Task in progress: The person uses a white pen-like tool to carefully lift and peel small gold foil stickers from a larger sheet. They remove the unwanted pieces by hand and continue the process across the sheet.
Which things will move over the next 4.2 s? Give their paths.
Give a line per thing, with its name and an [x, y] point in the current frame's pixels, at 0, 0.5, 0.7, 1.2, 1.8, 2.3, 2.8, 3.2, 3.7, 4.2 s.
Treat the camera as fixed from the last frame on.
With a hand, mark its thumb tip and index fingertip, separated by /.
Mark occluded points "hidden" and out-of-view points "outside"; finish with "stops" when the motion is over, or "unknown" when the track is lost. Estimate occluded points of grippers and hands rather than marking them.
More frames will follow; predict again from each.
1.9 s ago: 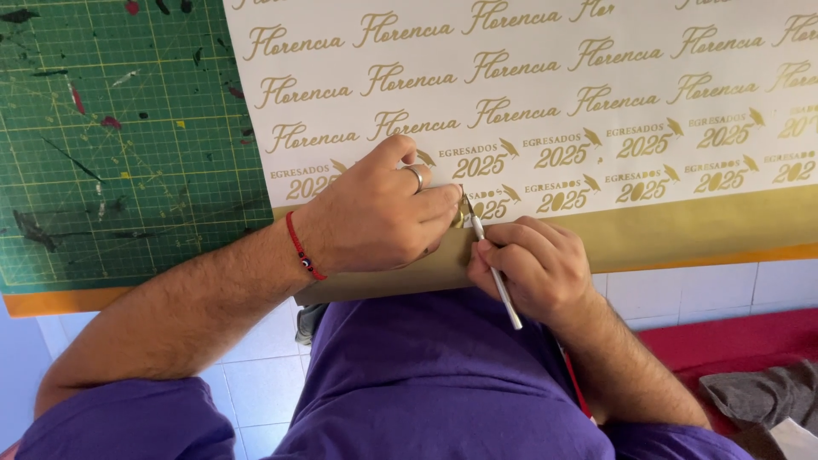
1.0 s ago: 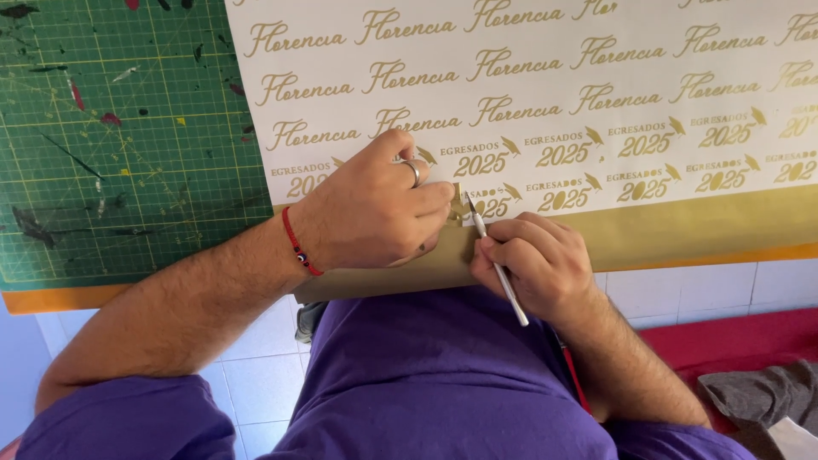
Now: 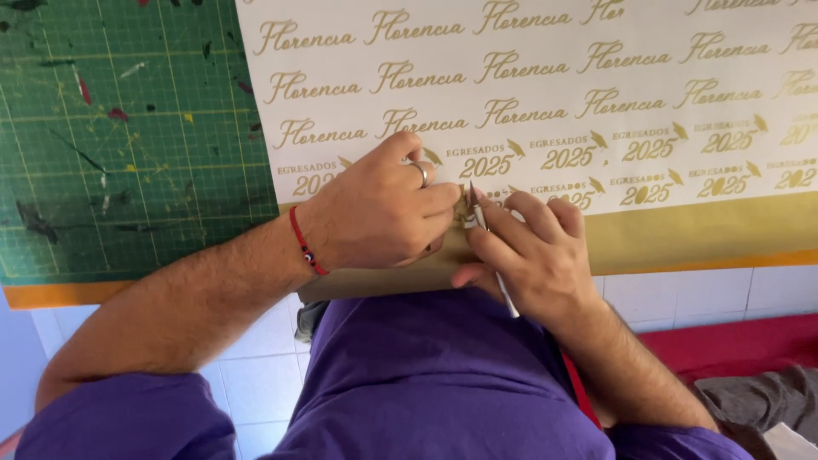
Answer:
white craft knife: [492, 250] [548, 277] [540, 269] [533, 265] [532, 262] [528, 261] [524, 254] stops
left hand: [441, 197]/[420, 217] [460, 221]/[430, 212] [443, 188]/[421, 213] [434, 188]/[418, 212] [433, 191]/[418, 213] [435, 190]/[418, 214] [433, 187]/[416, 214] stops
right hand: [445, 277]/[478, 236] [512, 245]/[514, 245] [498, 236]/[512, 228] [494, 237]/[505, 250] [490, 234]/[508, 253] [480, 235]/[491, 244] [494, 230]/[505, 236] [494, 226]/[506, 239] [496, 229]/[507, 244] [497, 227]/[508, 246]

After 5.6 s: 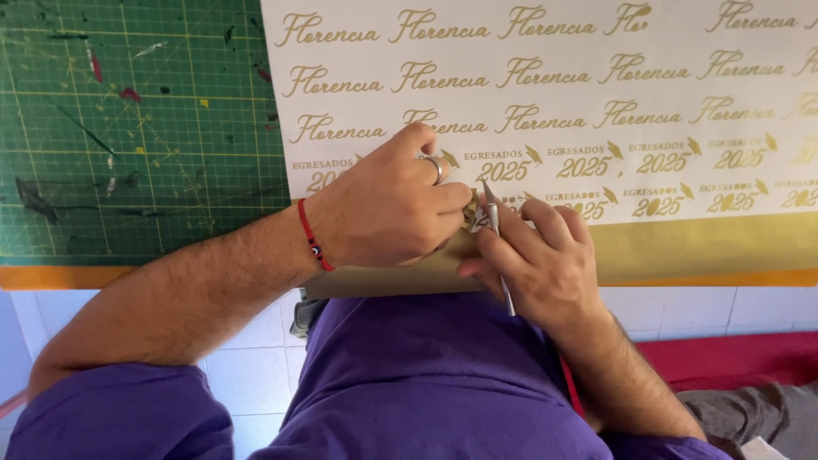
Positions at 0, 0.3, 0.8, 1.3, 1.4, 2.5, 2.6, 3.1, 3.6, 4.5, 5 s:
white craft knife: [498, 249] [497, 249] [496, 247] [527, 253] [533, 254] [522, 272] [525, 271] [532, 266] stops
left hand: [444, 193]/[426, 219] [444, 190]/[422, 216] [440, 191]/[418, 220] [442, 195]/[421, 221] [443, 194]/[421, 222] [450, 187]/[452, 207] [445, 182]/[440, 210] [449, 191]/[435, 211] [451, 190]/[439, 208] [452, 189]/[449, 207] [457, 189]/[438, 212]
right hand: [455, 264]/[487, 237] [455, 265]/[484, 233] [449, 264]/[483, 234] [475, 271]/[504, 247] [481, 271]/[506, 248] [496, 240]/[506, 254] [496, 241]/[509, 255] [499, 239]/[510, 246] stops

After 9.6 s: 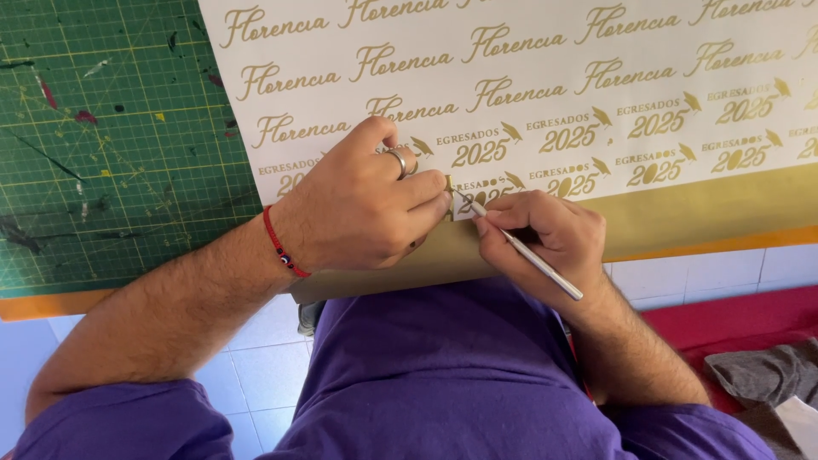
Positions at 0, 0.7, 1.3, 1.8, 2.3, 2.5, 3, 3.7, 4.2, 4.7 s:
white craft knife: [516, 244] [518, 243] [521, 249] [503, 257] [489, 257] [488, 257] [484, 257] [502, 265] [493, 260] [479, 245]
left hand: [426, 191]/[413, 204] [430, 190]/[421, 202] [430, 188]/[419, 202] [425, 183]/[421, 199] [427, 187]/[422, 198] [428, 187]/[423, 198] [421, 186]/[419, 197] [410, 191]/[399, 211] stops
right hand: [481, 220]/[497, 226] [480, 220]/[496, 223] [486, 225]/[500, 228] [487, 232]/[493, 240] [477, 229]/[491, 248] [477, 230]/[500, 256] [475, 231]/[499, 259] [485, 236]/[497, 253] [482, 233]/[494, 252] [442, 256]/[459, 230]

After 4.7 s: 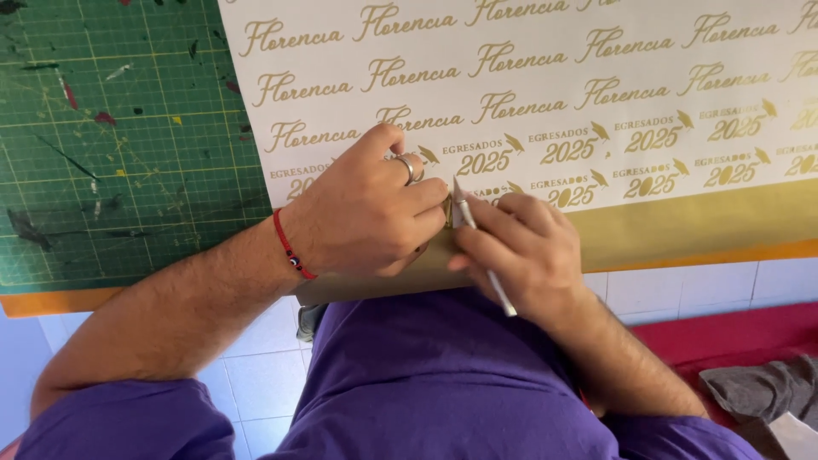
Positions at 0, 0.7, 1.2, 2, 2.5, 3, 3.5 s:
white craft knife: [482, 249] [506, 260] [501, 259] [487, 263] [485, 264] [476, 260] [500, 269]
scrap strip of gold foil: [447, 208] [441, 208] [444, 207] [442, 207] [435, 209] stops
left hand: [430, 204]/[407, 217] [414, 204]/[401, 210] [417, 205]/[401, 212] [416, 209]/[399, 215] [404, 213]/[386, 217] [406, 216]/[385, 218] [399, 218]/[385, 220]
right hand: [447, 259]/[463, 235] [483, 240]/[493, 245] [478, 231]/[490, 247] [471, 238]/[485, 253] [470, 236]/[483, 255] [429, 270]/[460, 238] [453, 295]/[480, 259]

